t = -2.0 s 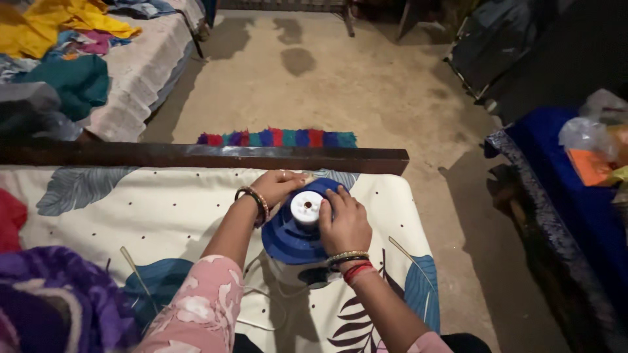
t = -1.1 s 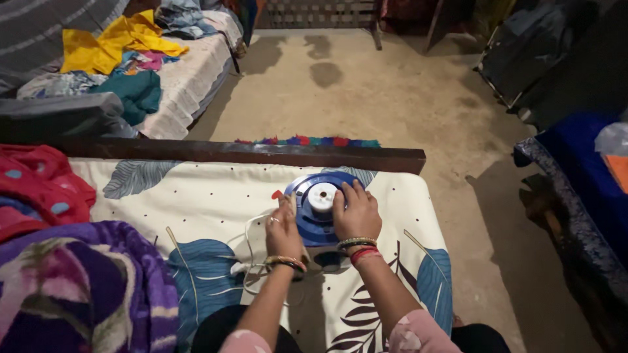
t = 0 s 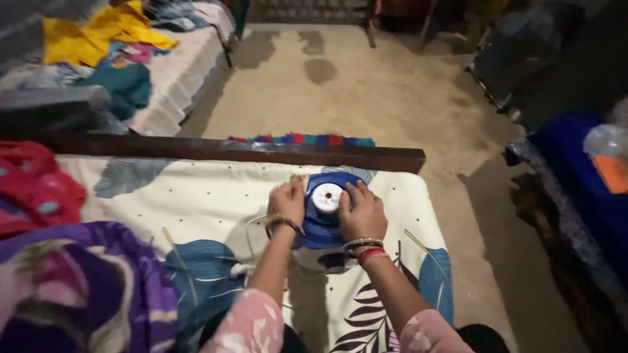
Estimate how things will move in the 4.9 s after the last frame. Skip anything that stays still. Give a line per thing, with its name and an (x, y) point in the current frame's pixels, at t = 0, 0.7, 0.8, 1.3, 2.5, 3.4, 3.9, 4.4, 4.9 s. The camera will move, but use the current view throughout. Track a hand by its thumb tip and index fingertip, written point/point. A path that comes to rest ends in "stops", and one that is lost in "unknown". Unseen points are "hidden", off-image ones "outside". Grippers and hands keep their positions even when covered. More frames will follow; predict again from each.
small beige cleaning rag: (300, 181) (294, 196) (300, 181) (296, 180) (308, 176) (283, 212) (323, 173) (294, 181) (269, 186)
left hand: (298, 176)/(295, 187) (293, 196)/(292, 195) (299, 183)/(299, 181) (291, 184)/(291, 182) (300, 175)/(302, 174) (294, 219)/(290, 207) (319, 179)/(324, 174) (295, 183)/(297, 180) (275, 197)/(269, 181)

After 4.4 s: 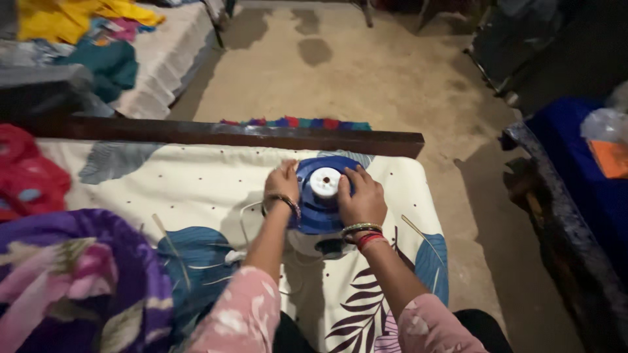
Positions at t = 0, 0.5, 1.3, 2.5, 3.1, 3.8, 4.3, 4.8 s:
small beige cleaning rag: (291, 165) (267, 170) (301, 162) (298, 170) (311, 242) (344, 215) (284, 212) (397, 189)
left hand: (292, 167)/(295, 163) (272, 181)/(266, 164) (298, 163)/(300, 160) (296, 174)/(294, 160) (310, 239)/(308, 230) (293, 198)/(290, 190) (268, 186)/(283, 196) (323, 207)/(292, 180)
right hand: (343, 178)/(347, 170) (343, 182)/(348, 174) (340, 182)/(345, 172) (347, 178)/(349, 170) (340, 194)/(349, 180) (362, 237)/(350, 220) (284, 242)/(277, 228) (390, 215)/(396, 190)

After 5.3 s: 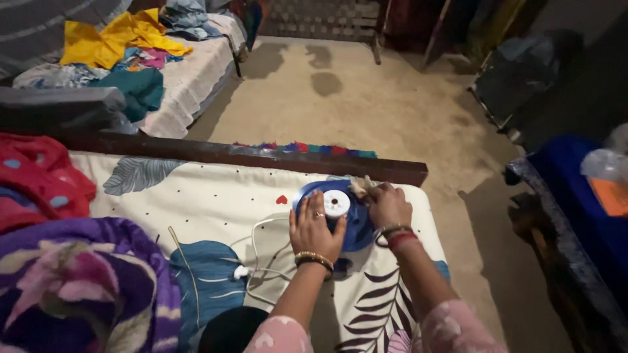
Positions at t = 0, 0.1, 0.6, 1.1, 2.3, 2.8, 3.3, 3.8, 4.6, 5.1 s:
small beige cleaning rag: (361, 186) (352, 179) (370, 200) (369, 205) (374, 226) (361, 184) (358, 182) (372, 227) (343, 177) (382, 209)
right hand: (369, 200)/(367, 190) (362, 192)/(356, 180) (373, 225)/(362, 204) (378, 228)/(372, 208) (364, 241)/(374, 223) (366, 188)/(363, 179) (358, 185)/(363, 181) (371, 239)/(376, 224) (343, 179)/(345, 173) (372, 220)/(381, 219)

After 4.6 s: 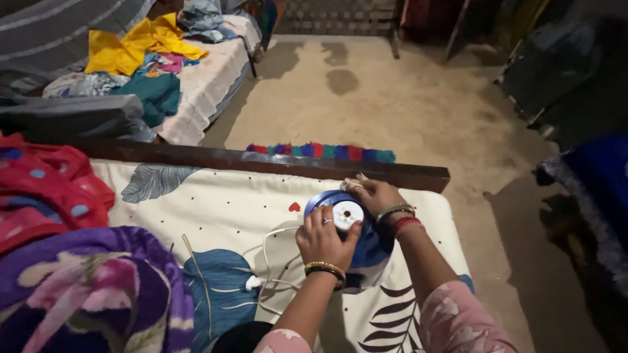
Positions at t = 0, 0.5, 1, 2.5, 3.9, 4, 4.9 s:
small beige cleaning rag: (353, 184) (394, 222) (387, 215) (384, 236) (382, 234) (375, 242) (341, 261)
right hand: (354, 187)/(356, 180) (383, 233)/(393, 232) (387, 221)/(391, 218) (391, 249)/(393, 229) (375, 252)/(384, 241) (367, 260)/(376, 245) (346, 280)/(345, 274)

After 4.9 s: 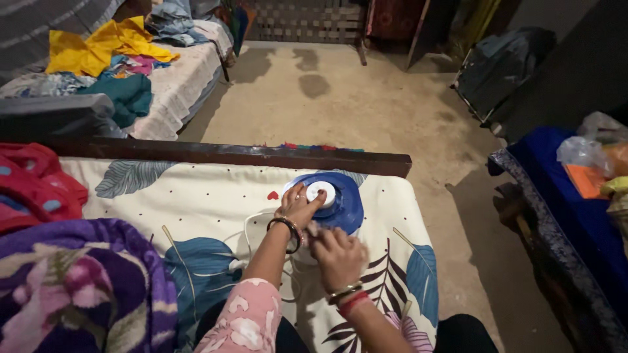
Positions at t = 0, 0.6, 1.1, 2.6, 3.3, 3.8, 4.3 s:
small beige cleaning rag: (314, 230) (328, 234) hidden (348, 193) (342, 173) (344, 207) (324, 169)
left hand: (326, 195)/(305, 185) (321, 196)/(308, 189) (321, 200)/(321, 190) (334, 206)/(302, 187) stops
right hand: (319, 247)/(317, 242) (332, 244)/(328, 241) (300, 241)/(299, 237) (344, 208)/(353, 189) (344, 185)/(345, 175) (344, 222)/(348, 207) (332, 178)/(333, 166)

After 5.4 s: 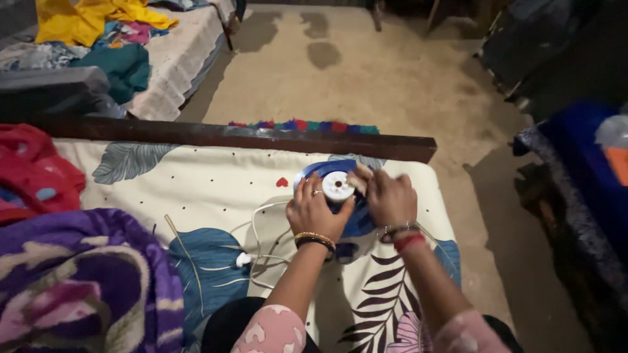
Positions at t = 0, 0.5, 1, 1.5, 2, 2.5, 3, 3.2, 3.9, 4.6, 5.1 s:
small beige cleaning rag: (359, 177) (346, 162) (357, 221) (369, 198) (340, 160) (362, 180) (349, 225) (358, 215) (341, 163) (364, 209) (362, 205)
right hand: (369, 181)/(372, 175) (358, 165)/(361, 156) (355, 237)/(361, 224) (379, 205)/(381, 200) (345, 163)/(348, 154) (370, 190)/(375, 181) (362, 237)/(363, 222) (372, 222)/(375, 210) (348, 165)/(350, 157) (358, 226)/(368, 218) (366, 222)/(370, 210)

